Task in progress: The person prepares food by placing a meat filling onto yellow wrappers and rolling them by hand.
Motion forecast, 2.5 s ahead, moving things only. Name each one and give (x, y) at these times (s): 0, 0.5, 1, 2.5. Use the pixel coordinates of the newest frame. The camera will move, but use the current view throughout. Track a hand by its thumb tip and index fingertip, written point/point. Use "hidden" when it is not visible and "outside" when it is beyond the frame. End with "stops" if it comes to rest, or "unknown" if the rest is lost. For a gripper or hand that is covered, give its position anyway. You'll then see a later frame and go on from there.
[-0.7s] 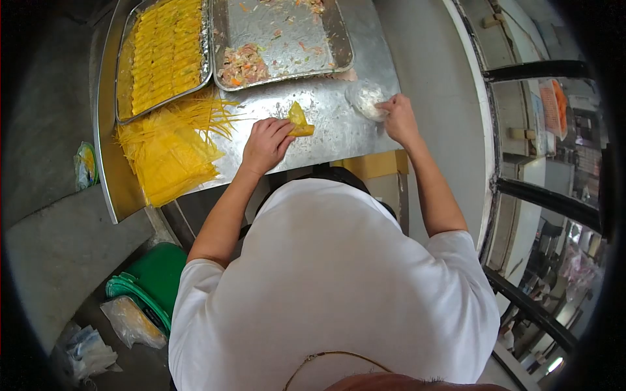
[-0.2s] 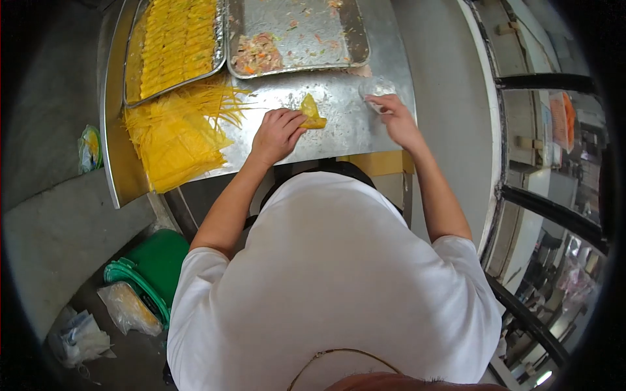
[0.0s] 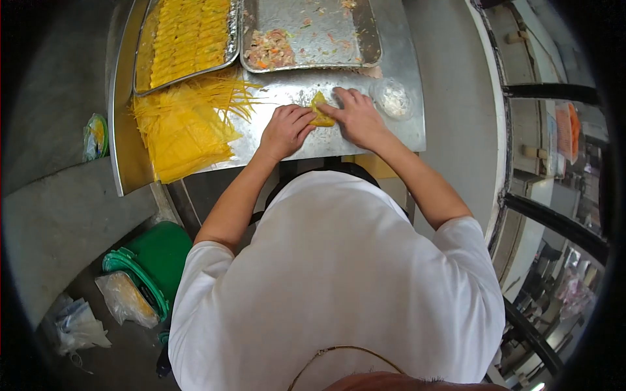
yellow spring roll: (321, 115) (318, 113) (318, 99) outside
left hand: (312, 127)/(314, 113) (314, 123)/(315, 110) (315, 105)/(315, 94) (205, 128)/(193, 119)
right hand: (349, 118)/(323, 103) (323, 126)/(322, 115) (324, 107)/(323, 95) outside

